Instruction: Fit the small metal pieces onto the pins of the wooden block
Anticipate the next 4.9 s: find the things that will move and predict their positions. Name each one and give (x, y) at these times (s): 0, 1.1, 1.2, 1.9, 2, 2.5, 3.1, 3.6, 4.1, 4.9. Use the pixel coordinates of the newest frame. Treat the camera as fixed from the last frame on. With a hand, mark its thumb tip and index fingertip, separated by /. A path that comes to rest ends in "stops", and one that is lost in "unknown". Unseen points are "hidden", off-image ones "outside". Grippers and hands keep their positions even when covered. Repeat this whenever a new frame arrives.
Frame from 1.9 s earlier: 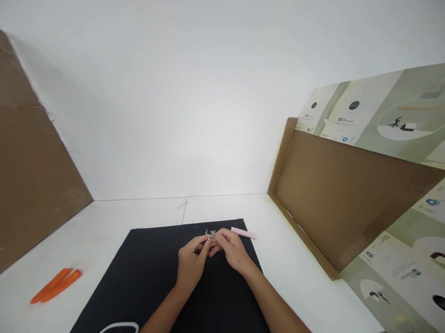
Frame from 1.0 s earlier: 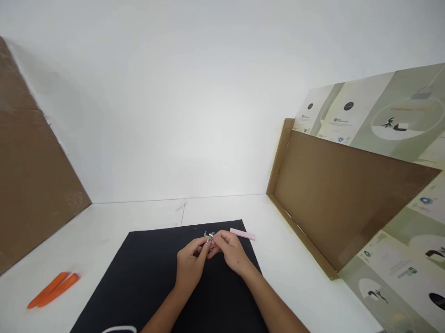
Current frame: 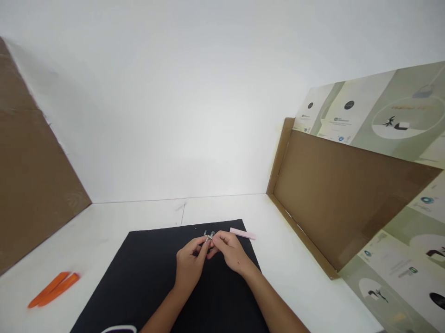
wooden block with metal pins: (211, 240) (211, 240) (211, 240) (211, 240) (211, 240) (211, 240) (232, 240) (235, 241) (222, 241) (219, 242)
small metal piece: (210, 238) (213, 232) (214, 231) (236, 216) (238, 214) (240, 214) (242, 213) (241, 214) hidden hidden
small metal piece: hidden (208, 240) (208, 240) (207, 238) (207, 240) (220, 249) (233, 240) stops
left hand: (209, 241)/(211, 239) (210, 242)/(212, 240) (210, 242)/(212, 240) (208, 240)/(210, 238) (209, 240)/(211, 239) (218, 250)/(218, 251) (229, 239)/(229, 240) (230, 240)/(230, 238) (203, 235)/(197, 224) (207, 241)/(207, 238)
right hand: (213, 235)/(212, 246) (216, 231)/(214, 241) (216, 231)/(214, 241) (239, 215)/(235, 225) (241, 214)/(237, 223) (243, 213)/(239, 221) (244, 211)/(240, 219) (243, 212)/(238, 220) (235, 227)/(234, 231) (243, 230)/(238, 222)

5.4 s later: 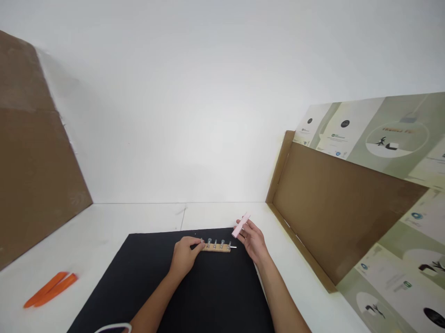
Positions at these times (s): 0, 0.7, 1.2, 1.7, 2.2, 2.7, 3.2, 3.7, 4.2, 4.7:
pink pen-shaped tool: (241, 226) (245, 220) (242, 229) (242, 229) (236, 231) (233, 236) (234, 236) (230, 240) (233, 237) (231, 241)
left hand: (203, 242)/(204, 243) (202, 241)/(203, 241) (202, 240)/(203, 241) (200, 238)/(201, 238) (205, 241)/(206, 241) (209, 246)/(212, 247) (212, 248)/(214, 250) stops
right hand: (243, 223)/(243, 219) (243, 222)/(243, 219) (239, 224)/(239, 227) (236, 223)/(236, 227) (227, 231)/(232, 228) (221, 237)/(230, 233) (221, 238)/(231, 233) (216, 244)/(226, 238) (220, 239)/(229, 235) (217, 244)/(227, 239)

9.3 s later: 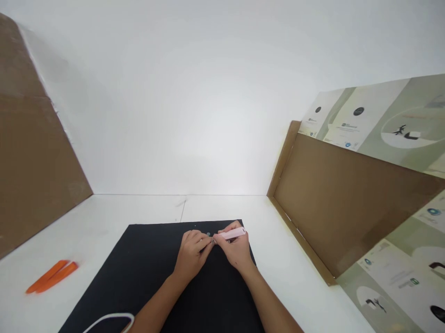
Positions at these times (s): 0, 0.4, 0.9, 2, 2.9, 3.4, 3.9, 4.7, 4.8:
right hand: (216, 235)/(225, 233) (215, 236)/(224, 234) (215, 226)/(226, 225) (214, 233)/(224, 231) (214, 231)/(225, 231) (215, 232)/(225, 230) (214, 232)/(224, 231) stops

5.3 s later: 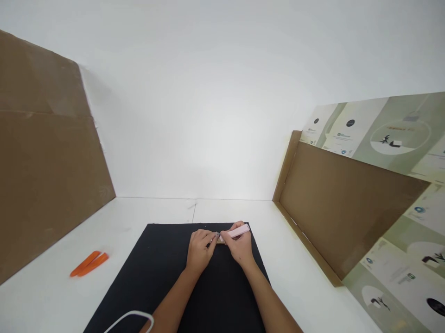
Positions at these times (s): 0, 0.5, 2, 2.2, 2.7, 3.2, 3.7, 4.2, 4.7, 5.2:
right hand: (223, 231)/(232, 231) (222, 232)/(231, 231) (222, 232)/(230, 232) (222, 234)/(230, 235) (224, 230)/(232, 224) (226, 229)/(238, 213) (224, 230)/(232, 226) stops

